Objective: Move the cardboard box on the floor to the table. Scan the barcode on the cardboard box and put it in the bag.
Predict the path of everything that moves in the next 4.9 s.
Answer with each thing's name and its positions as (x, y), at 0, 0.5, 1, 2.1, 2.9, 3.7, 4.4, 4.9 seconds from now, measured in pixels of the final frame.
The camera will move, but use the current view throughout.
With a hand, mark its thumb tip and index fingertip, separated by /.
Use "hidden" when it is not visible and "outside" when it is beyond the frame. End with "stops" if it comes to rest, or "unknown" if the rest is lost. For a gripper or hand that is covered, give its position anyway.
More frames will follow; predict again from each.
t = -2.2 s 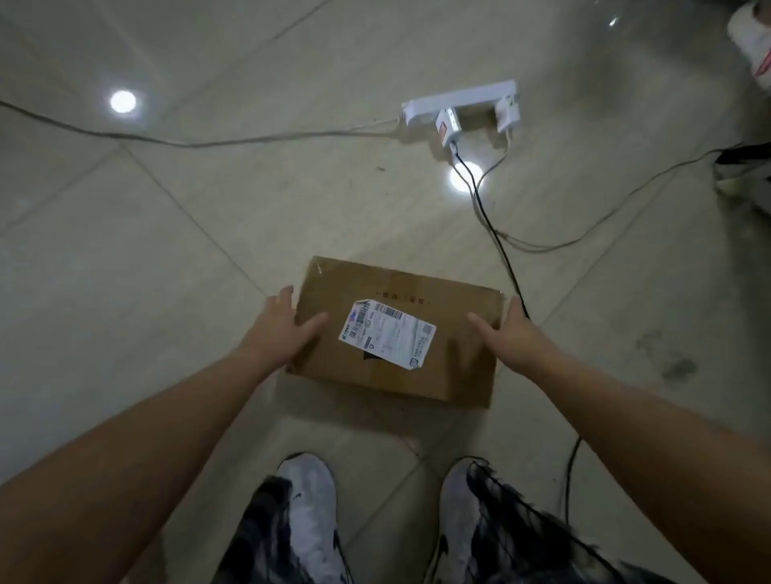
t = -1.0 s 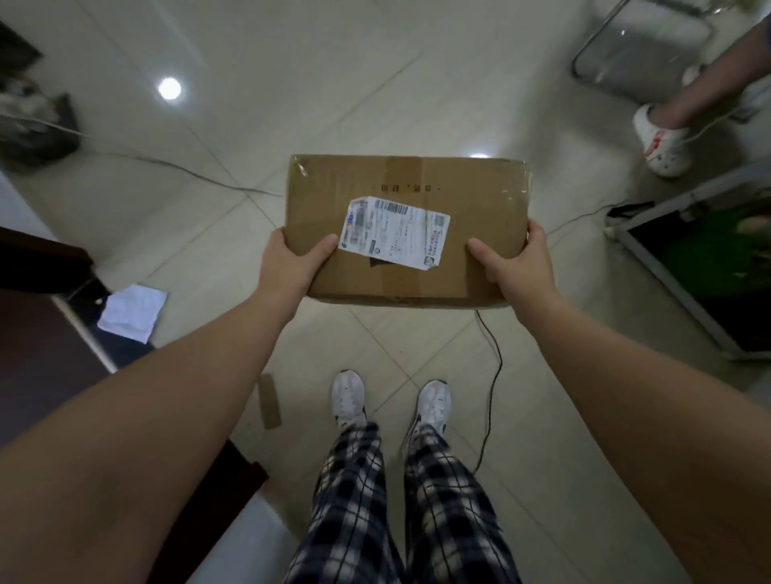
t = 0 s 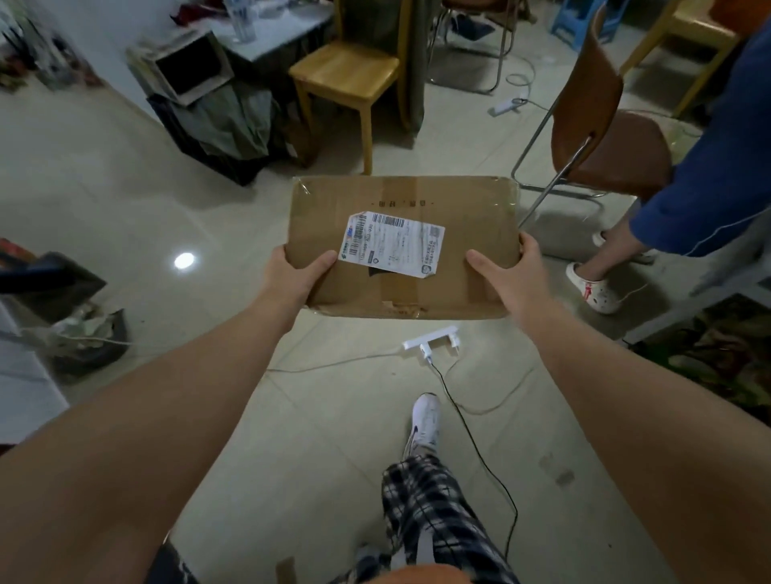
large flat cardboard box: (404, 247) (432, 99) (429, 3) outside outside outside outside outside
left hand: (334, 250)/(302, 243) (385, 96)/(355, 108) outside/(366, 7) outside outside outside outside outside
right hand: (469, 247)/(506, 228) (484, 92)/(517, 82) outside/(496, 1) outside outside outside outside outside

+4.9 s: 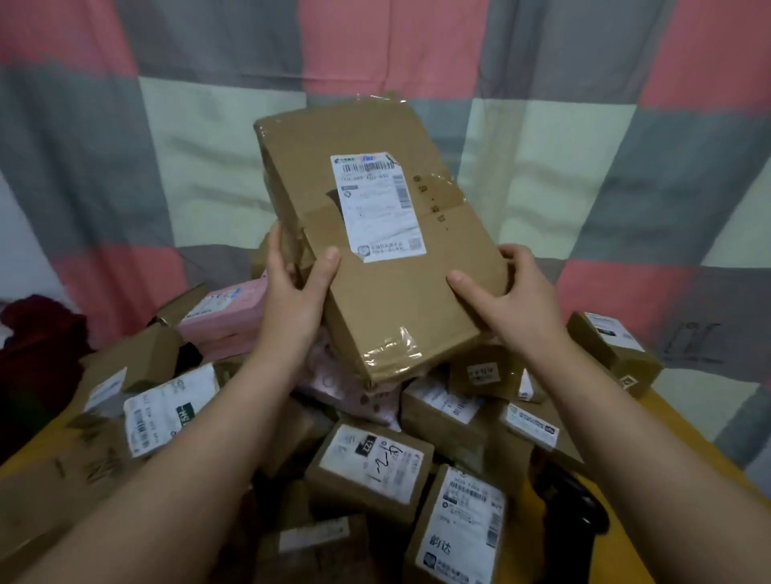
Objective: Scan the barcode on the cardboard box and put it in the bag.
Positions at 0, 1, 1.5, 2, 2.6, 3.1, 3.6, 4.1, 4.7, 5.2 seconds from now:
large flat cardboard box: (379, 235) outside outside outside outside outside outside outside outside hidden
black handheld barcode scanner: (569, 518) (570, 518) (652, 578) outside outside outside outside outside outside outside
left hand: (337, 247)/(285, 222) outside outside outside outside unknown
right hand: (449, 272)/(486, 243) (551, 563)/(559, 537) outside outside outside outside outside outside outside outside

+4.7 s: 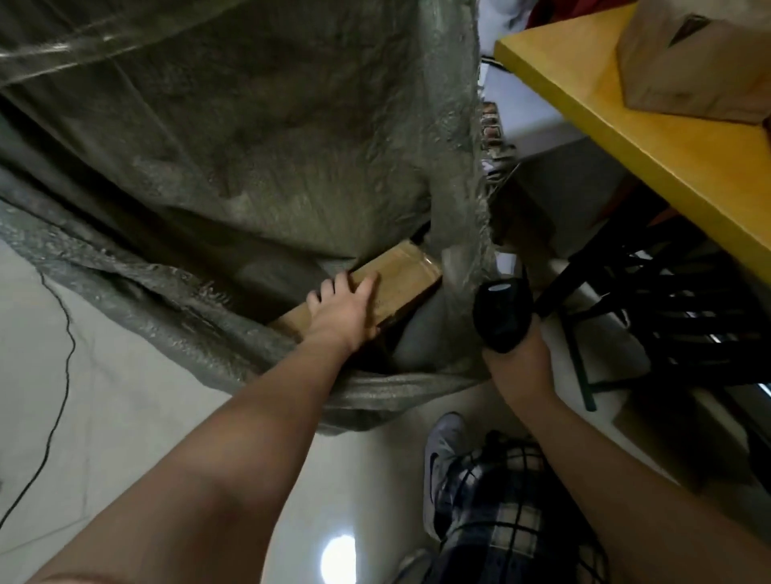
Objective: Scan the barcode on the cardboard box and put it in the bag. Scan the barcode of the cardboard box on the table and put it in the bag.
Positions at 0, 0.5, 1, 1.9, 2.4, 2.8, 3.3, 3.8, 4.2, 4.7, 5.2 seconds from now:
black handheld barcode scanner: (502, 315) (575, 310) hidden hidden hidden hidden hidden hidden hidden hidden hidden
left hand: (380, 325)/(374, 266) (490, 305)/(481, 258) outside unknown
right hand: (488, 346)/(511, 315) (539, 327)/(571, 303) unknown

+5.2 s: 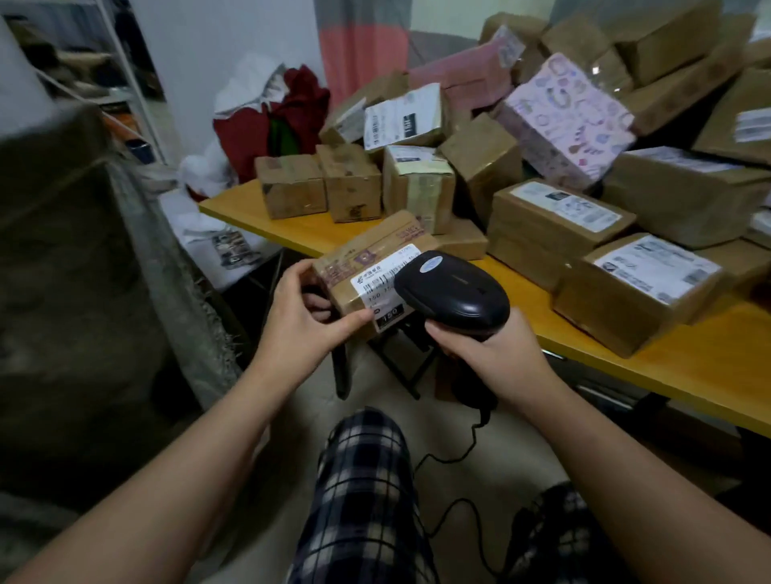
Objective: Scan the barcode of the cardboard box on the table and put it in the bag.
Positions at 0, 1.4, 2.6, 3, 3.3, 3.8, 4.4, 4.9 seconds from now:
black handheld barcode scanner: (455, 303) (312, 311) (767, 361) (666, 323) (635, 320) (681, 352) (678, 355) (404, 306)
small cardboard box with full-face white label: (638, 289) hidden (643, 293) (557, 283) (533, 276) (541, 277) (544, 274) (324, 302)
left hand: (380, 314)/(317, 259) (236, 316)/(227, 289) (629, 324)/(606, 265) (561, 302)/(521, 236) (535, 294)/(506, 207) (536, 294)/(511, 207) (540, 292)/(510, 204) (332, 333)/(271, 275)
right hand: (424, 330)/(428, 299) (294, 328)/(302, 317) (694, 341)/(736, 326) (609, 327)/(646, 294) (584, 318)/(613, 293) (620, 349)/(634, 348) (618, 352)/(627, 334) (372, 337)/(388, 291)

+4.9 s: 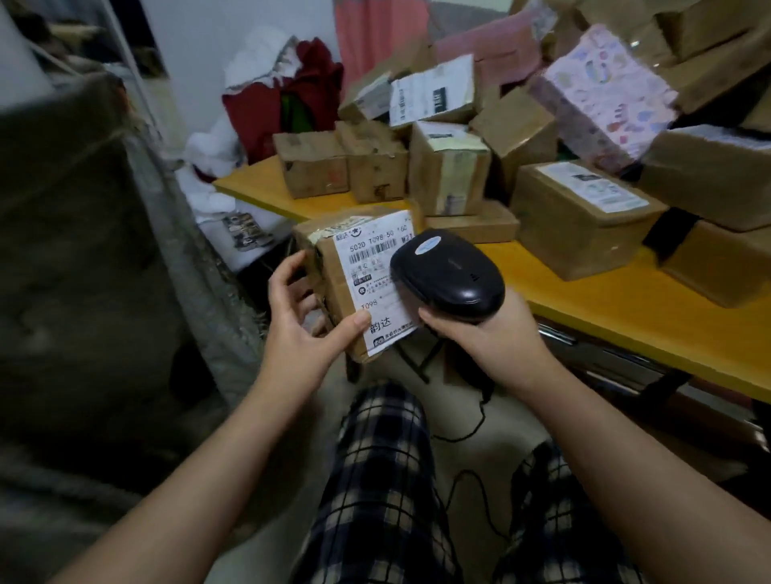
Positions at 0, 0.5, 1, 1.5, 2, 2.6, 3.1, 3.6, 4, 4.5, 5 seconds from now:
black handheld barcode scanner: (449, 285) (236, 321) (271, 307) (285, 296) (474, 266) (548, 166) (511, 55) (579, 24) (619, 28) (633, 17) (648, 18)
small cardboard box with full-face white label: (361, 282) (145, 366) (196, 366) hidden hidden hidden hidden hidden hidden hidden hidden
small cardboard box with 15H label: (436, 92) (436, 92) (436, 92) (436, 92) (436, 92) (436, 92) (435, 108) (487, 20) (505, 47) (487, 41) (476, 49)
left hand: (377, 312)/(312, 253) (167, 370)/(95, 370) (205, 369)/(173, 351) (228, 328)/(210, 309) (398, 255)/(382, 214) (484, 153)/(453, 133) (414, 92)/(409, 115) outside outside (494, 30)/outside (488, 41)/outside
right hand: (417, 317)/(432, 270) (232, 351)/(230, 320) (265, 331)/(269, 305) (276, 316)/(280, 301) (437, 289)/(463, 255) (508, 158)/(517, 162) (480, 42)/(482, 47) (544, 15)/(550, 1) (578, 32)/(569, 14) (578, 26)/(584, 31) (593, 25)/(595, 60)

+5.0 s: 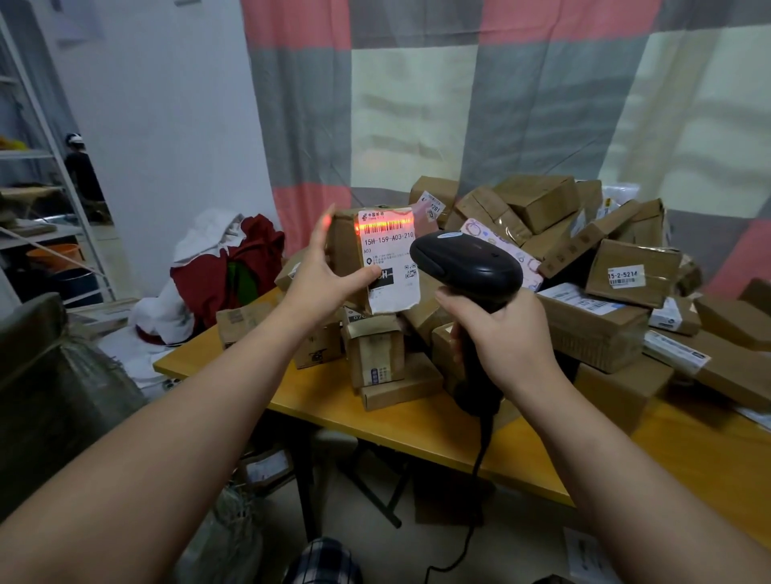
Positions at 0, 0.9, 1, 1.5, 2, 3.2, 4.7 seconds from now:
black handheld barcode scanner: (470, 289) (235, 465) (222, 492) (189, 534) (240, 474) (429, 357) (415, 381)
small cardboard box with 15H label: (376, 259) (120, 450) (80, 508) outside hidden hidden hidden
small cardboard box with 070 label and pale yellow tape: (375, 348) (375, 348) (375, 348) (375, 348) (375, 348) (374, 338) (344, 337)
left hand: (378, 270)/(335, 204) (149, 481)/(40, 435) (113, 524)/(2, 498) outside/(80, 564) (183, 501)/(166, 469) (366, 355)/(342, 325) (361, 378)/(306, 317)
right hand: (437, 291)/(443, 315) (217, 509)/(218, 467) (216, 530)/(209, 502) (188, 558)/(194, 538) (227, 505)/(232, 482) (404, 350)/(413, 340) (387, 388)/(394, 393)

